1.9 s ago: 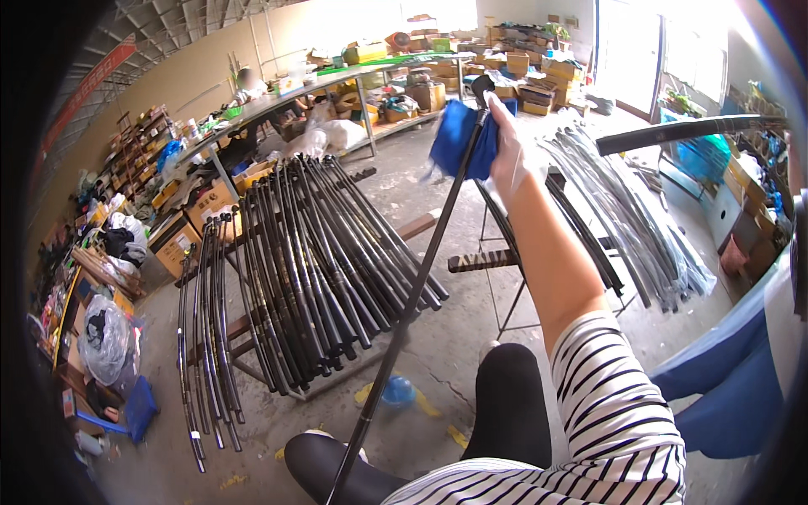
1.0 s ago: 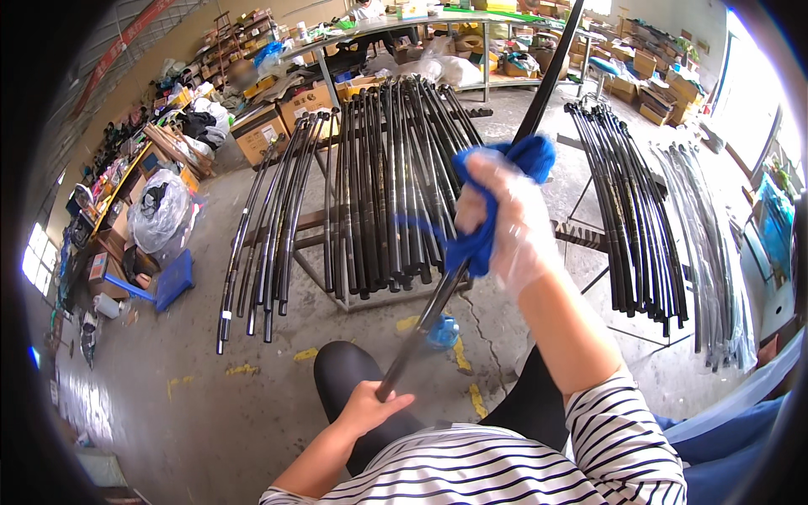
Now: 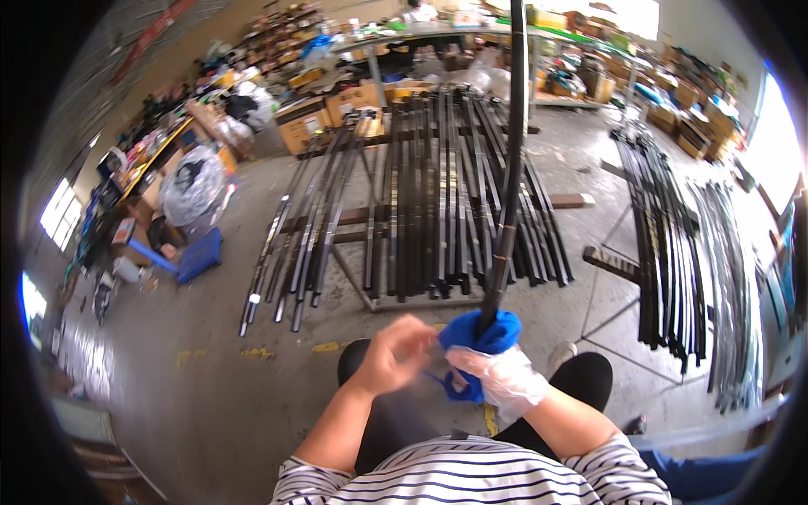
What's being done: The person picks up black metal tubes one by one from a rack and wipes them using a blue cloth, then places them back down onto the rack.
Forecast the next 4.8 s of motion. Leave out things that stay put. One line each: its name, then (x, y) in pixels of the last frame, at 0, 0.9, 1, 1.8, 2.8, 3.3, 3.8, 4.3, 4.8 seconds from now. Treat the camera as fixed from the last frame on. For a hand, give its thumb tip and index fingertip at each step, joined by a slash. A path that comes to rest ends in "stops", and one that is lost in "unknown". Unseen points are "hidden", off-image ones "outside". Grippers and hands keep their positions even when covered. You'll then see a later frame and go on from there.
blue cloth: (477, 343) (518, 337) (519, 336) (516, 334) (693, 176) (666, 179) (486, 329) (479, 346) (456, 379)
black metal tube: (515, 164) (374, 177) (374, 176) (380, 194) stops
black metal tube: (337, 205) (337, 205) (337, 205) (331, 203) (576, 290) (608, 234) (551, 169) (528, 166) (392, 150)
left hand: (430, 356)/(438, 338) (381, 245)/(371, 246) (381, 246)/(371, 246) (324, 259)/(313, 264) (319, 425)/(311, 427) (368, 409)/(349, 414) (473, 391)/(465, 357) (445, 372)/(464, 352) (415, 256)/(415, 265)
right hand: (450, 356)/(449, 347) (503, 339)/(505, 334) (502, 338)/(505, 333) (502, 336)/(506, 332) (716, 151)/(695, 147) (679, 134)/(681, 156) (457, 329)/(465, 313) (451, 356)/(458, 346) (446, 396)/(445, 380)

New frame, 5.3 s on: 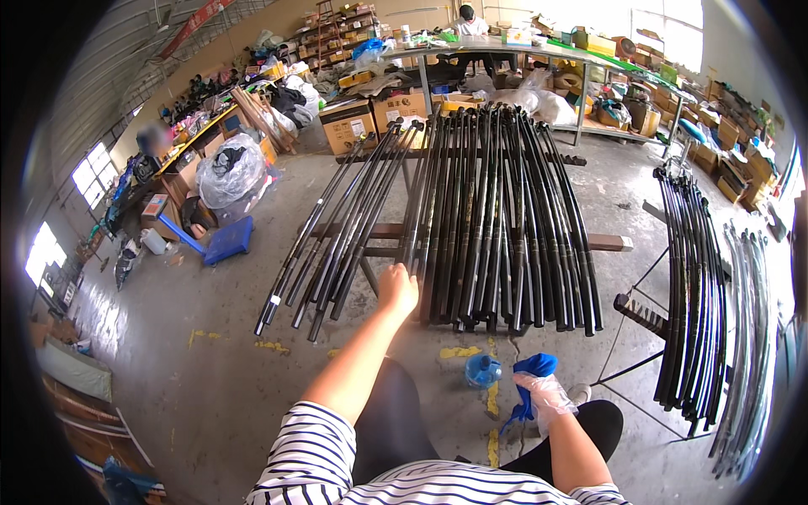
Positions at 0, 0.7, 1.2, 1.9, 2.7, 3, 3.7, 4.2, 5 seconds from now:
blue cloth: (533, 376) (534, 376) (539, 376) (693, 201) (640, 254) (496, 370) (489, 392) (499, 403) (540, 374)
black metal tube: (367, 217) (367, 217) (368, 220) (549, 272) (589, 298) (604, 233) (542, 223) (389, 164) (410, 210)
left hand: (414, 278)/(401, 267) (359, 288)/(349, 280) (364, 287)/(352, 293) (312, 422)/(306, 421) (401, 427)/(375, 427) (468, 417)/(454, 414) (449, 390)/(463, 377) (413, 266)/(409, 256) (425, 272)/(413, 265)
right hand: (515, 378)/(518, 372) (517, 377)/(523, 372) (525, 374)/(528, 373) (733, 191)/(709, 177) (646, 213)/(648, 236) (468, 362)/(482, 362) (455, 412)/(463, 395) (480, 420)/(486, 412) (520, 376)/(527, 377)

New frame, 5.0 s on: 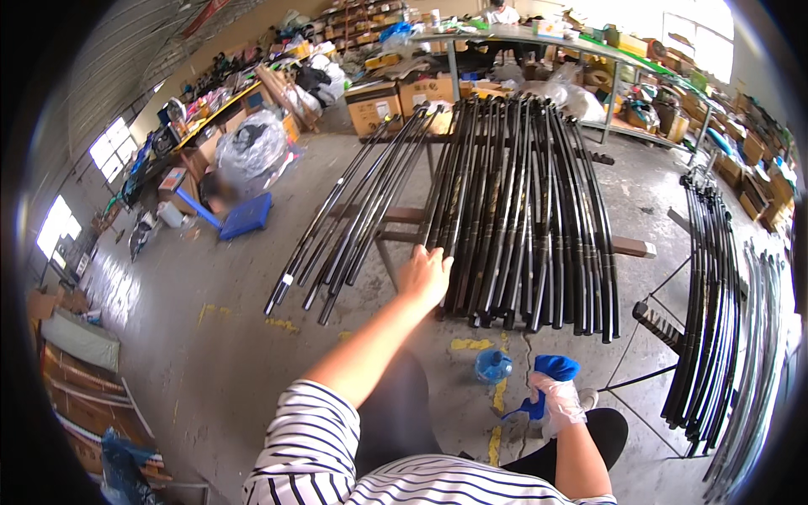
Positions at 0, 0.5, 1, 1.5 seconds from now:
black metal tube: (366, 215) (366, 215) (361, 199) (348, 199)
left hand: (444, 261)/(432, 253) (349, 268)/(334, 258) (340, 257)/(330, 248) (333, 242)/(326, 254)

